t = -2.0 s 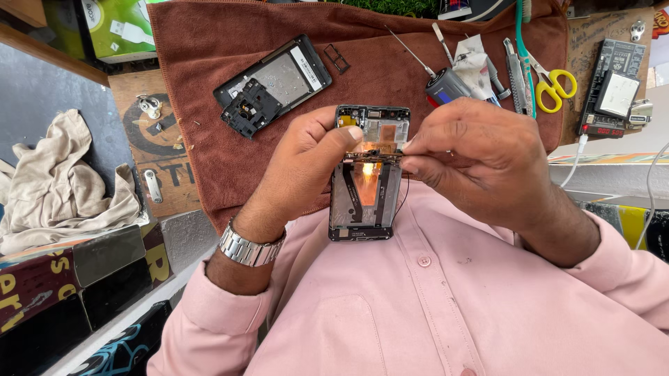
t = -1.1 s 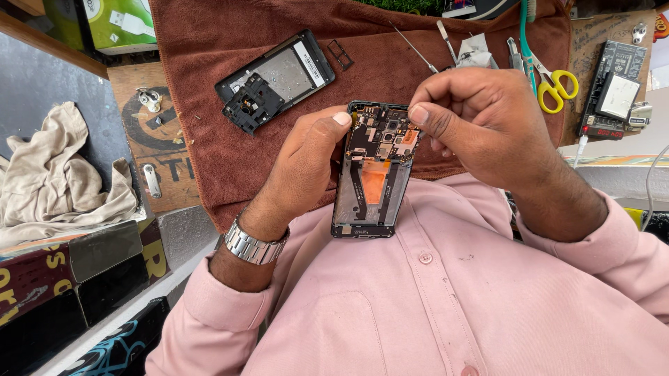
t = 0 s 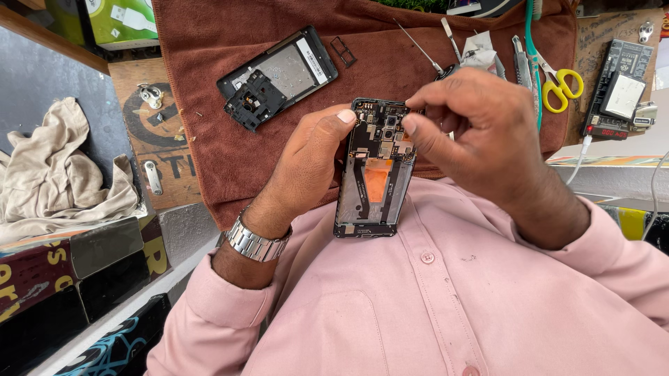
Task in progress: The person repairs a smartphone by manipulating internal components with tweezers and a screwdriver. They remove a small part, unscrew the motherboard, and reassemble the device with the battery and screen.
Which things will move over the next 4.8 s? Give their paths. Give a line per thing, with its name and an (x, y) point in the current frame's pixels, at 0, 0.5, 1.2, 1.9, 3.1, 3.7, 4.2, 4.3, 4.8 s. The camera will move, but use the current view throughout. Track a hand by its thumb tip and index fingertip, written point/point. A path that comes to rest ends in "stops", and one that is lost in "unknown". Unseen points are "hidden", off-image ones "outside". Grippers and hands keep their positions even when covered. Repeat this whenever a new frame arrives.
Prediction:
opened smartphone chassis: (375, 171) (377, 171) (381, 172) (385, 172) (403, 188) (406, 187) (401, 181) (391, 172) (389, 171)
phone motherboard: (382, 129) (385, 129) (391, 130) (399, 135) (419, 159) (420, 160) (412, 150) (401, 139) (398, 137)
left hand: (345, 113)/(374, 139) (354, 119)/(386, 128) (374, 130)/(393, 124) (377, 135)/(397, 128) (415, 158)/(418, 153) (413, 157)/(413, 152) (399, 140)/(400, 146) (383, 128)/(394, 132) (383, 129)/(393, 135)
right hand: (407, 120)/(415, 104) (407, 135)/(418, 101) (430, 128)/(435, 115) (455, 128)/(434, 108) (428, 160)/(425, 148) (432, 170)/(427, 142) (429, 164)/(419, 136) (423, 166)/(410, 140) (420, 155)/(411, 148)

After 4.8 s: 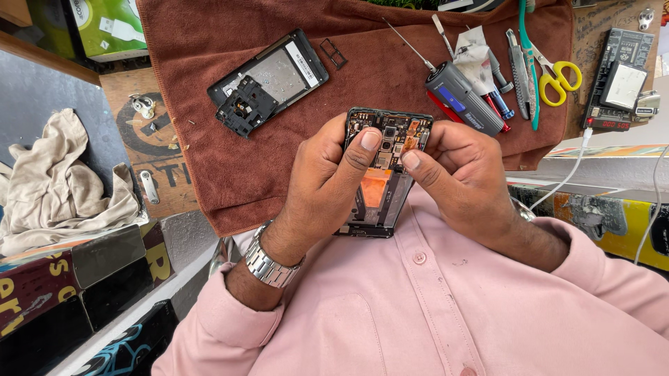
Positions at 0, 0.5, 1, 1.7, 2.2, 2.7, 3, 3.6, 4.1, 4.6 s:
opened smartphone chassis: (380, 175) (383, 172) (383, 172) (382, 171) (379, 173) (378, 170) (379, 170) (383, 172) (382, 171) (369, 169)
phone motherboard: (389, 141) (394, 134) (394, 133) (393, 132) (389, 135) (387, 130) (387, 130) (393, 133) (391, 132) (376, 127)
left hand: (372, 135)/(384, 139) (357, 161)/(388, 130) (362, 157)/(387, 133) (358, 158)/(386, 136) (359, 161)/(383, 143) (359, 156)/(378, 142) (360, 156)/(379, 140) (363, 162)/(380, 146) (363, 159)/(382, 143) (350, 149)/(372, 140)
right hand: (412, 158)/(403, 150) (423, 152)/(407, 137) (414, 153)/(402, 139) (414, 150)/(401, 139) (411, 153)/(398, 142) (407, 161)/(395, 131) (405, 160)/(396, 133) (406, 162)/(392, 137) (402, 162)/(389, 133) (395, 158)/(383, 135)

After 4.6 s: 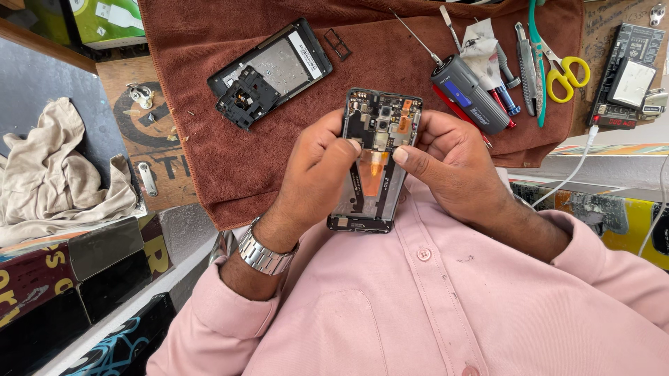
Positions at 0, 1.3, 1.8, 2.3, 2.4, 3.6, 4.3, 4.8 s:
opened smartphone chassis: (372, 164) (364, 156) (328, 132) (384, 150) (388, 155) (405, 183) (410, 187) (409, 191)
phone motherboard: (380, 121) (369, 113) (316, 88) (365, 99) (374, 105) (400, 176) (405, 190) (404, 194)
red tweezers: (459, 113) (459, 113) (459, 113) (464, 110) (460, 106) (546, 77) (593, 143) (593, 165)
left hand: (354, 143)/(376, 134) (342, 135)/(366, 117) (314, 93)/(316, 82) (368, 99)/(364, 86) (380, 115)/(376, 101) (436, 184)/(409, 179) (444, 198)/(415, 190) (444, 202)/(401, 206)
right hand: (400, 153)/(387, 129) (404, 217)/(439, 212) (520, 101)/(519, 118) (476, 136)/(480, 118) (474, 133)/(476, 114) (536, 118)/(523, 108) (525, 166)/(566, 130) (536, 175)/(590, 140)

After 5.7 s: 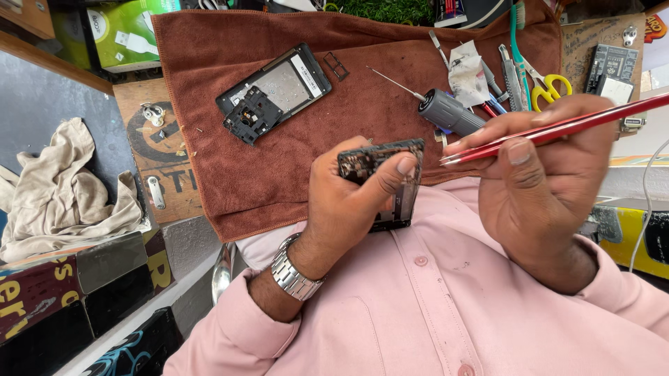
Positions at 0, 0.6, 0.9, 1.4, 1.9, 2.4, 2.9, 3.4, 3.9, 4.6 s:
opened smartphone chassis: (387, 184) (411, 177) (412, 177) (412, 165) (395, 193) (398, 212) (398, 216) (398, 208) (360, 136) (396, 82)
phone motherboard: (378, 167) (417, 163) (416, 165) (416, 154) (401, 188) (408, 212) (408, 219) (407, 208) (317, 117) (399, 148)
red tweezers: (554, 129) (490, 167) (494, 178) (494, 171) (474, 181) (506, 164) (500, 162) (511, 170) (471, 172) (569, 89)
left hand: (409, 163)/(390, 180) (410, 170)/(406, 155) (415, 173)/(412, 160) (405, 158)/(407, 139) (394, 181)/(389, 176) (405, 203)/(396, 194) (405, 200)/(396, 203) (396, 190)/(394, 186) (331, 139)/(299, 93) (412, 155)/(373, 65)
right hand: (521, 146)/(547, 122) (436, 163)/(439, 127) (433, 167)/(433, 142) (438, 154)/(436, 136) (433, 155)/(414, 137) (469, 152)/(489, 136) (470, 158)/(485, 149) (474, 176)/(486, 165) (447, 153)/(419, 152) (565, 53)/(540, 40)

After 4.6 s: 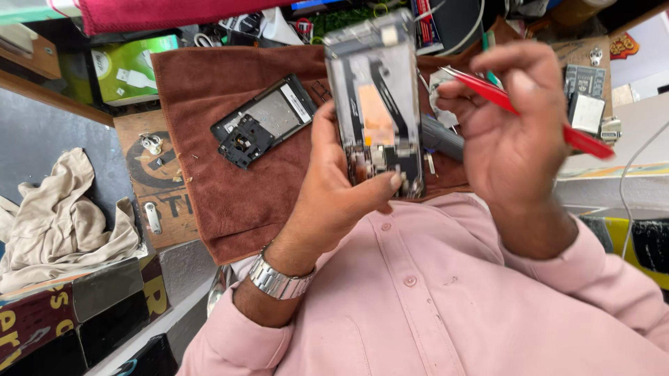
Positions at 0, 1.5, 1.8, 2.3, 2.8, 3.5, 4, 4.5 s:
opened smartphone chassis: (375, 110) (365, 70) (364, 72) (362, 74) (363, 75) stops
phone motherboard: (383, 169) (414, 141) (412, 141) stops
red tweezers: (526, 112) (563, 240) (559, 238) (546, 244) (534, 249) (530, 246) (514, 246) (514, 244)
left hand: (394, 175)/(355, 95) (453, 157)/(352, 83) (455, 157)/(356, 87) (452, 161)/(354, 94) (454, 162)/(369, 105) (454, 159)/(356, 101) (449, 164)/(355, 99) (450, 164)/(355, 96)
right hand: (519, 80)/(497, 70) (513, 205)/(556, 201) (508, 203)/(550, 199) (500, 204)/(545, 203) (488, 208)/(535, 211) (485, 204)/(532, 209) (481, 201)/(520, 214) (480, 201)/(517, 211)

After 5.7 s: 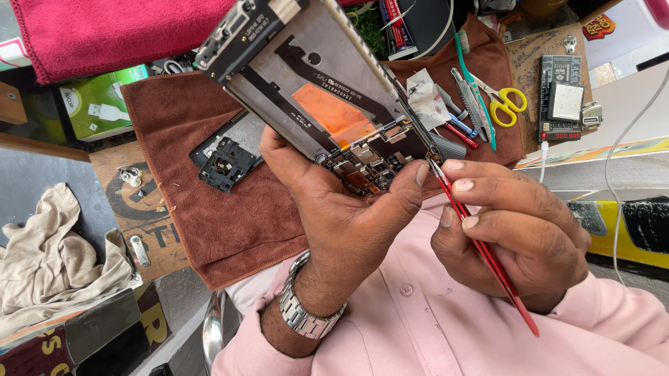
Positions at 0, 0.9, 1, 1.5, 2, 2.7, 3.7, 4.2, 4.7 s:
opened smartphone chassis: (324, 94) (328, 100) (326, 100) (323, 98) (326, 97) (339, 95) (350, 97) (351, 102) (354, 103)
phone motherboard: (376, 158) (378, 160) (377, 160) (375, 160) (377, 158) (387, 154) (389, 157) stops
red tweezers: (484, 247) (498, 250) (505, 248) (509, 246) (505, 245) (564, 122) (556, 173) (555, 187) (551, 208)
left hand: (416, 168)/(314, 117) (415, 171)/(311, 120) (415, 171)/(314, 120) (417, 173)/(310, 114) (422, 170)/(319, 117) (422, 169)/(308, 101) (422, 173)/(305, 109) (424, 177)/(309, 114) (424, 172)/(307, 116)
right hand: (447, 207)/(484, 213) (456, 206)/(494, 208) (460, 211)/(503, 207) (461, 208)/(500, 205) (461, 208)/(508, 205) (546, 148)/(547, 123) (498, 170)/(532, 144) (489, 169)/(521, 152) (474, 179)/(513, 161)

